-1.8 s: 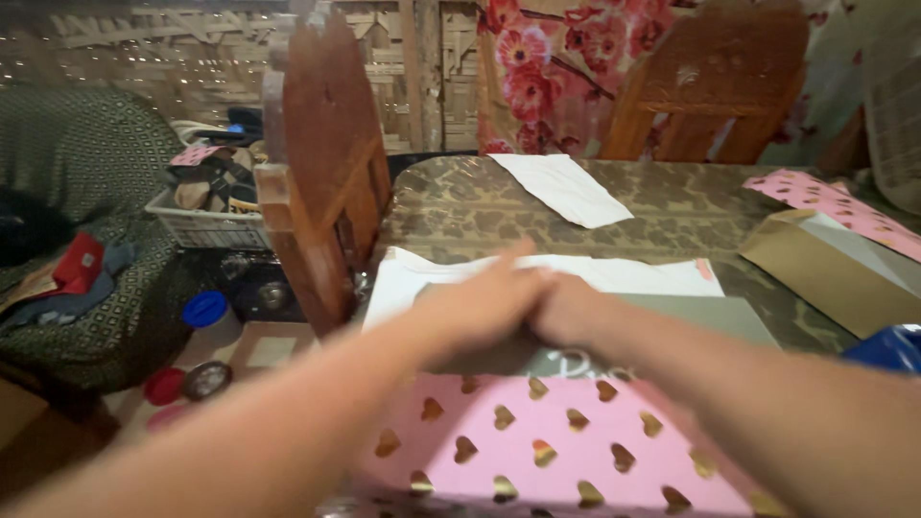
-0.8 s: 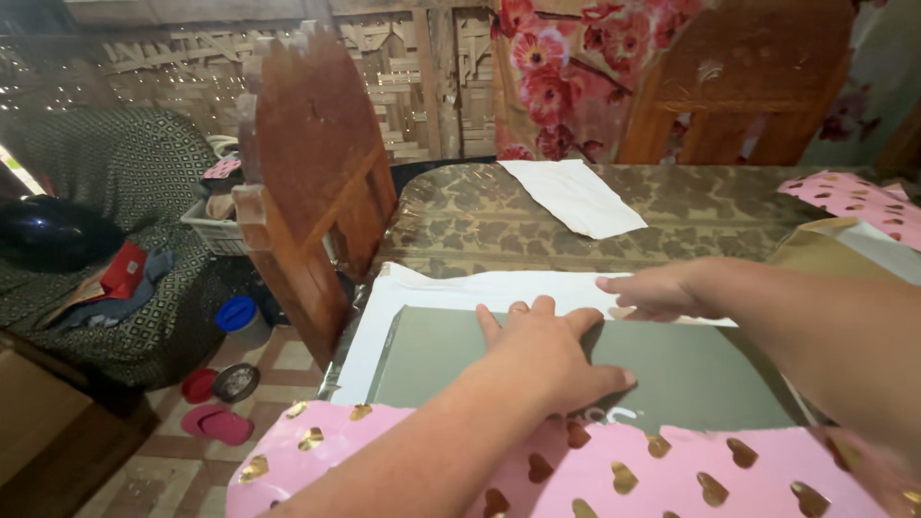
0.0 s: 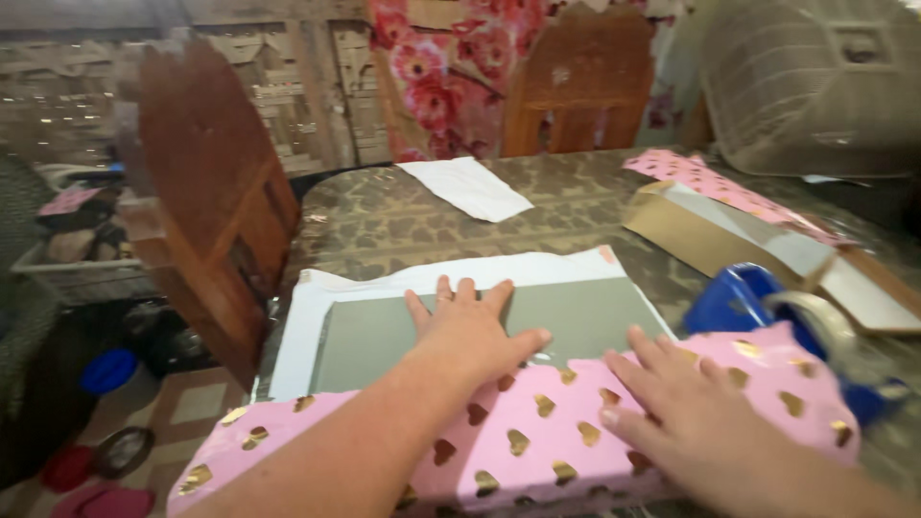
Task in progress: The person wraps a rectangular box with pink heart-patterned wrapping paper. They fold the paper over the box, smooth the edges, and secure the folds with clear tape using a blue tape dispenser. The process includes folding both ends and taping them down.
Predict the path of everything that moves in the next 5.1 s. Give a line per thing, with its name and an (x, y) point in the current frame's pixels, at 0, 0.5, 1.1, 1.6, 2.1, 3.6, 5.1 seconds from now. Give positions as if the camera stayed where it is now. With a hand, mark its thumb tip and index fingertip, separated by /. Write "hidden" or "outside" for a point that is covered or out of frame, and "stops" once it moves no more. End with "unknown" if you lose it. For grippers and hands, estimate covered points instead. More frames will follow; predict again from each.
pink heart-patterned wrapping paper sheet: (525, 417) (515, 410) (523, 412) (474, 432) (498, 447) (544, 396) (536, 392)
left hand: (546, 342)/(506, 283) (538, 341)/(500, 285) (548, 334)/(501, 282) (553, 337)/(502, 280) (558, 331)/(506, 280) (561, 323)/(514, 277) (533, 319)/(516, 317)
right hand: (613, 414)/(612, 353) (648, 373)/(665, 334) (644, 358)/(656, 311) (509, 264)/(498, 245) (499, 277)/(477, 247) (537, 254)/(530, 254) (547, 307)/(529, 271)

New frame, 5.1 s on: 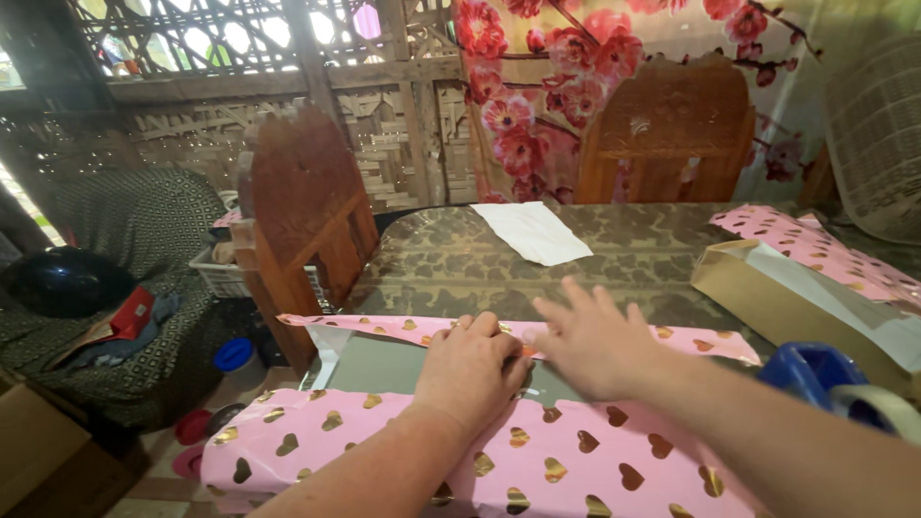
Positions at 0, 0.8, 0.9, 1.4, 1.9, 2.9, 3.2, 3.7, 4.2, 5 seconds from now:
pink heart-patterned wrapping paper sheet: (518, 432) (492, 428) (494, 424) (499, 423) (506, 426) (507, 428) (514, 429) (526, 442) stops
gray-green rectangular box: (530, 386) (530, 386) (487, 382) (489, 382) (499, 381) stops
roll of clear tape: (875, 417) (875, 417) (875, 417) (875, 417) (875, 417) (875, 417) (875, 417) (875, 417) (875, 417) (910, 464)
left hand: (525, 360)/(514, 356) (418, 339)/(409, 322) (413, 342)/(406, 313) (429, 384)/(395, 334) (454, 391)/(429, 344) (477, 394)/(428, 342) (477, 397)/(444, 338) (488, 395)/(468, 348) (493, 409)/(474, 351) (492, 403)/(473, 346)
right hand: (546, 351)/(540, 314) (531, 364)/(535, 313) (532, 364)/(535, 313) (535, 363)/(540, 310) (547, 382)/(552, 324) (594, 365)/(616, 312) (618, 362)/(638, 315) outside outside outside

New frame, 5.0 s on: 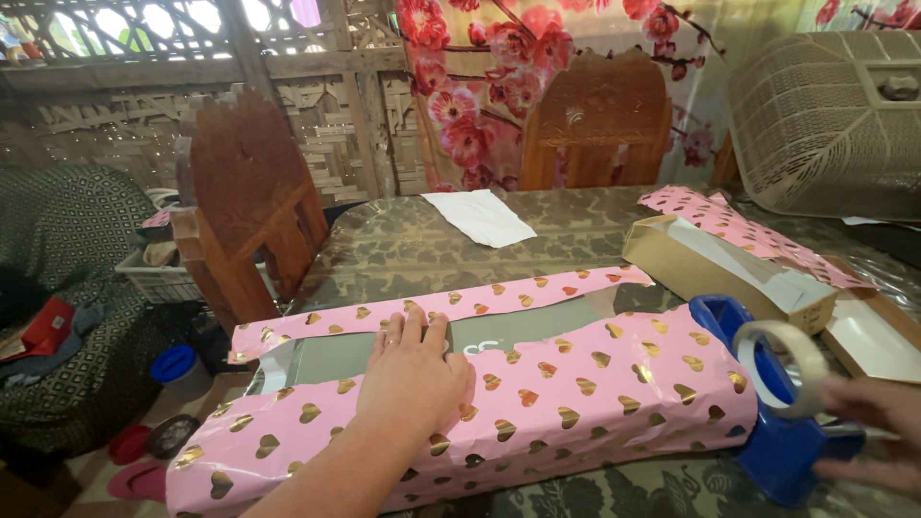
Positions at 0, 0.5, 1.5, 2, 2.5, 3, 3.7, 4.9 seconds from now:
roll of clear tape: (780, 368) (801, 383) (803, 382) (802, 381) (803, 382) (799, 387) (804, 379) (799, 377)
right hand: (831, 388)/(825, 402) (844, 428)/(851, 452) (844, 438)/(851, 461) (841, 450)/(849, 465) (844, 447)/(857, 464) (867, 438)/(868, 453) (833, 441)/(853, 458) (850, 413)/(835, 432)

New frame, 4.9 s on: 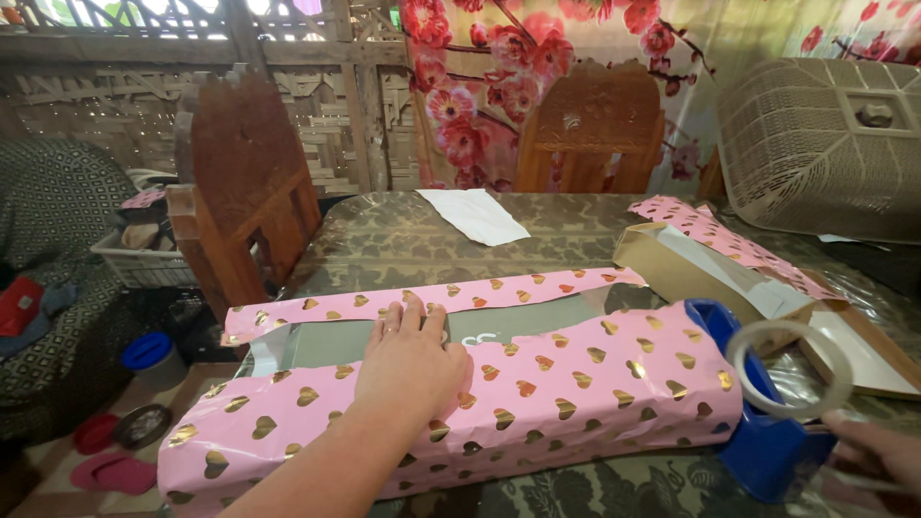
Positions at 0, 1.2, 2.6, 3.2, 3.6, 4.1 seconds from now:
roll of clear tape: (789, 370) (834, 372) (760, 333) (750, 372) (763, 373) (773, 375)
right hand: (825, 412)/(810, 431) (831, 375)/(840, 401) (771, 305)/(786, 322) (793, 395)/(803, 393) (812, 400)/(833, 425) (824, 435)/(824, 448)

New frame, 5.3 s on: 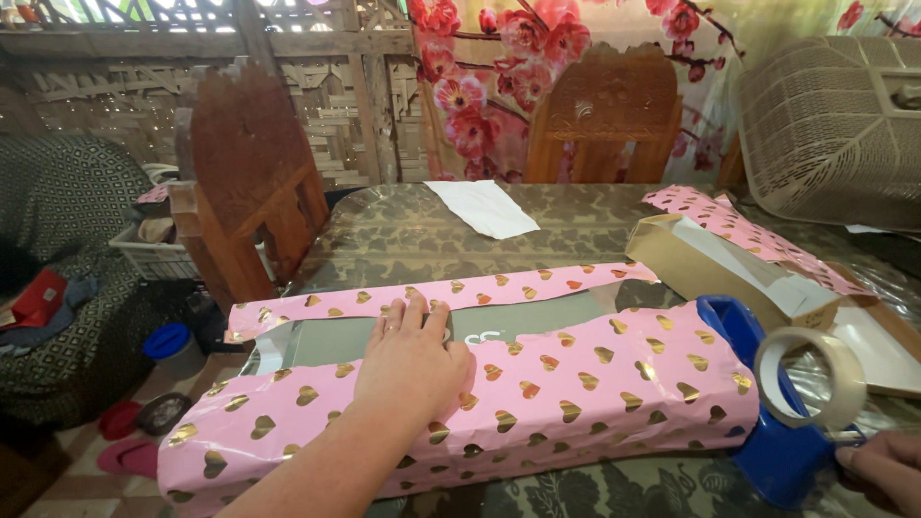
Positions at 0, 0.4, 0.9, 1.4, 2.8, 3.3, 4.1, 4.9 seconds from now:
roll of clear tape: (809, 378) (806, 377) (779, 366) stops
right hand: (832, 450)/(856, 468) (831, 443)/(856, 457) (847, 415)/(875, 443) (499, 290)/(515, 307) (455, 315)/(481, 314) (464, 314)/(506, 304) (536, 334)/(492, 303) (493, 355)/(499, 306)

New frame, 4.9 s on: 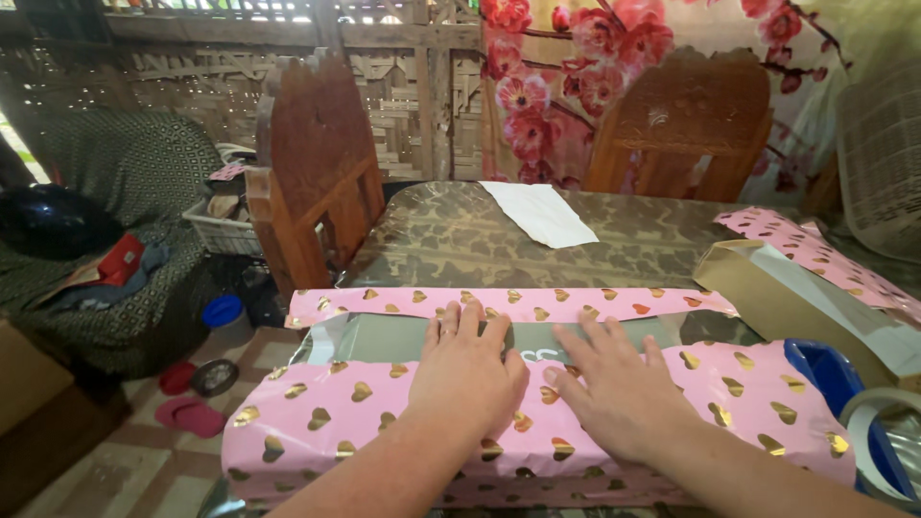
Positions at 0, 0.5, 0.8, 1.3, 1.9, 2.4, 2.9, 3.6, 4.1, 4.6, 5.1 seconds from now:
pink heart-patterned wrapping paper sheet: (535, 403) (537, 400) (551, 408) (551, 414) (574, 435) (583, 404) stops
roll of clear tape: (886, 443) (886, 443) (886, 443) outside outside outside outside outside outside outside outside
blue tape dispenser: (849, 403) (849, 403) (849, 403) (849, 403) (849, 403) outside outside stops
left hand: (509, 350)/(496, 320) (525, 352)/(503, 306) (548, 374)/(519, 319) (812, 499)/(775, 397) outside/(861, 485) outside/(907, 402) (876, 385)/(872, 393) (887, 402)/(889, 413) (896, 378)/(889, 377) outside outside
right hand: (556, 376)/(564, 324) (575, 365)/(579, 330) (620, 366)/(617, 339) outside outside outside outside outside outside outside outside

